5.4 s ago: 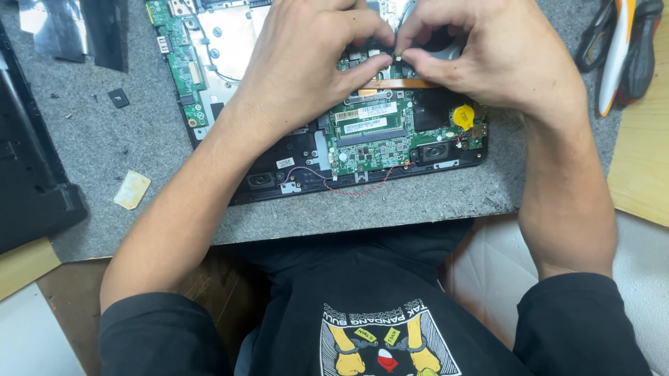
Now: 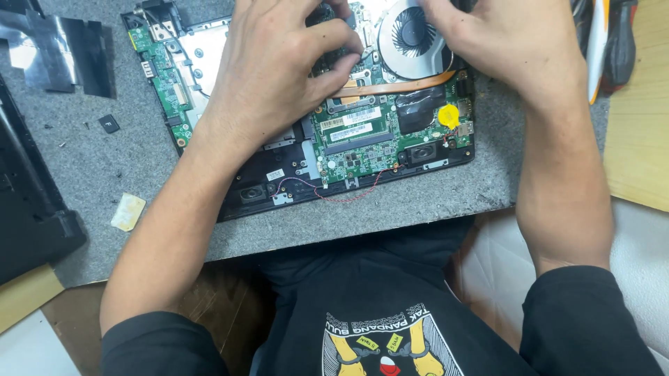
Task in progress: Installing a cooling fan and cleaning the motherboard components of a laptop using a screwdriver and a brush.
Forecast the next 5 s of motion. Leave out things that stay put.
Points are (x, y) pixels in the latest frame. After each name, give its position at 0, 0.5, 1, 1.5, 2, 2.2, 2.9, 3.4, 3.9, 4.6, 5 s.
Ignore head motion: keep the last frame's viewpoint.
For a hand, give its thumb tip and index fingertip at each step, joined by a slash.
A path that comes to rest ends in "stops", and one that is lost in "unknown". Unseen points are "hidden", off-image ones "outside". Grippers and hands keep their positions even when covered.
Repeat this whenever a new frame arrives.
red and black handled screwdriver: (621, 44) (621, 44) (621, 44) (621, 44) (621, 44) (621, 44) outside outside outside (529, 33) (529, 33)
left hand: (350, 47)/(345, 51) (386, 89)/(402, 58) (388, 101)/(410, 49) (388, 101)/(404, 56) (348, 42)/(374, 18) (327, 100)/outside (356, 104)/(347, 85) (332, 108)/(326, 107) (343, 107)/(333, 95) (345, 93)/(350, 95) (347, 100)/(338, 84)

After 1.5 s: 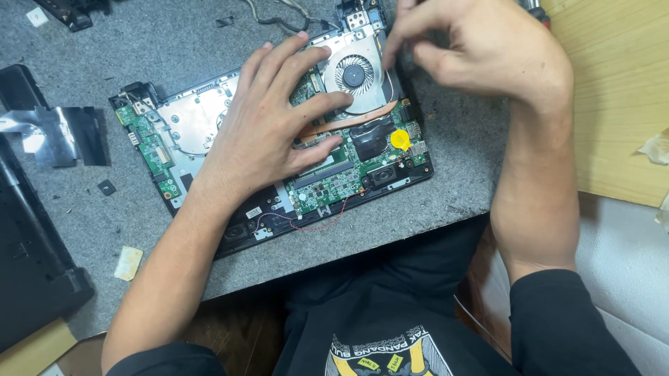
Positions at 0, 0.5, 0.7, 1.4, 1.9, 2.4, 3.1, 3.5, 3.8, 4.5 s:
red and black handled screwdriver: (537, 13) (537, 13) (537, 13) outside outside (563, 2) (448, 65) stops
black handled screwdriver: hidden hidden hidden hidden hidden hidden hidden (520, 55) (520, 55) (631, 84)
left hand: (341, 138)/(345, 99) (292, 98)/(306, 78) (286, 145)/(268, 57) (312, 145)/(302, 130) (296, 149)/(290, 149) (303, 147)/(293, 139) (304, 136)/(307, 137) (306, 141)/(295, 130) (315, 144)/(305, 127) (322, 160)/(305, 127)
right hand: (420, 48)/(376, 55) (413, 24)/(384, 20) (403, 20)/(374, 16) unknown

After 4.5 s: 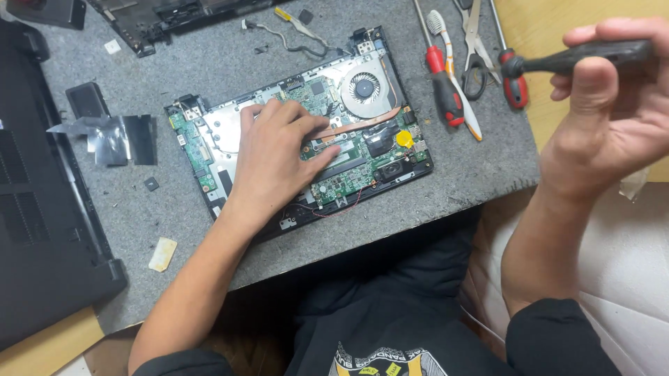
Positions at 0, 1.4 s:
black handled screwdriver: (570, 60) (427, 84)
right hand: (598, 55)/(607, 34) (494, 42)/(493, 37)

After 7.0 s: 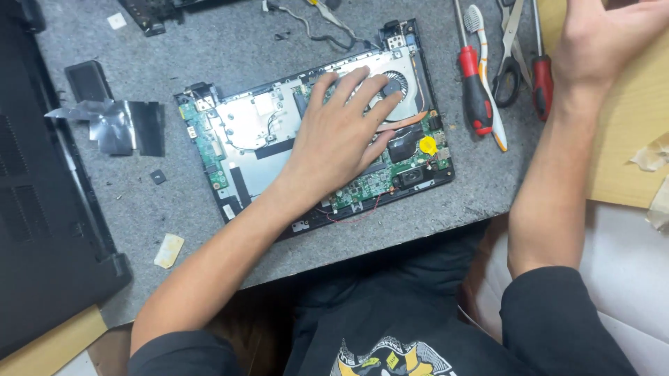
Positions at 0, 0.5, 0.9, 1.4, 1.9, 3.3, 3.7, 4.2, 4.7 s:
black handled screwdriver: hidden (617, 23) (614, 22) (609, 20) (532, 46) (542, 36) stops
orange and white toothbrush: (485, 75) (485, 75) (485, 75) (485, 75) (485, 75) (441, 112) (450, 114) (465, 130) (456, 106)
left hand: (394, 135)/(400, 99) (390, 136)/(407, 114) (400, 144)/(415, 102) (405, 142)/(425, 106) (404, 157)/(435, 124) (406, 156)/(429, 114) (403, 157)/(424, 123) (407, 159)/(426, 125) (408, 160)/(426, 125)

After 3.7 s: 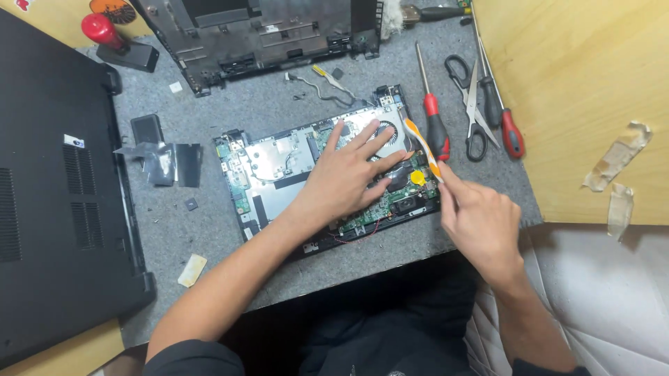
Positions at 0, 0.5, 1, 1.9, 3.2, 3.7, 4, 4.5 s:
orange and white toothbrush: (424, 148) (438, 160) (428, 142) (414, 146) (384, 168) (367, 178) (405, 151) (362, 161)
left hand: (389, 182)/(404, 155) (392, 182)/(406, 156) (393, 183)/(406, 157) (384, 161)/(396, 126) (377, 165)/(402, 149) (358, 142)/(394, 143) (338, 161)/(356, 158) (373, 212)/(363, 175)
right hand: (441, 188)/(437, 164) (453, 189)/(439, 170) (443, 175)/(431, 161) (457, 151)/(437, 149) (413, 164)/(403, 163) (401, 186)/(396, 181) (432, 171)/(424, 164) (387, 166)/(389, 170)

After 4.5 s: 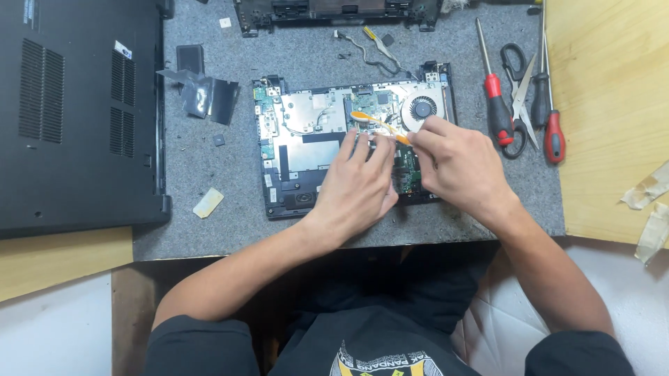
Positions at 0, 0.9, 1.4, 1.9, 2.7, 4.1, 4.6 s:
orange and white toothbrush: (392, 132) (375, 127) (380, 123) (399, 78) (411, 80) (414, 147) (418, 148)
left hand: (393, 182)/(391, 144) (412, 180)/(389, 140) (414, 182)/(389, 142) (413, 183)/(391, 142) (414, 179)/(392, 137) (354, 198)/(357, 183) (344, 182)/(355, 177)
right hand: (417, 140)/(418, 145) (403, 121)/(403, 126) (404, 119)/(409, 125) (430, 77)/(422, 78) (438, 70)/(433, 72) (433, 125)/(421, 131) (441, 126)/(429, 133)

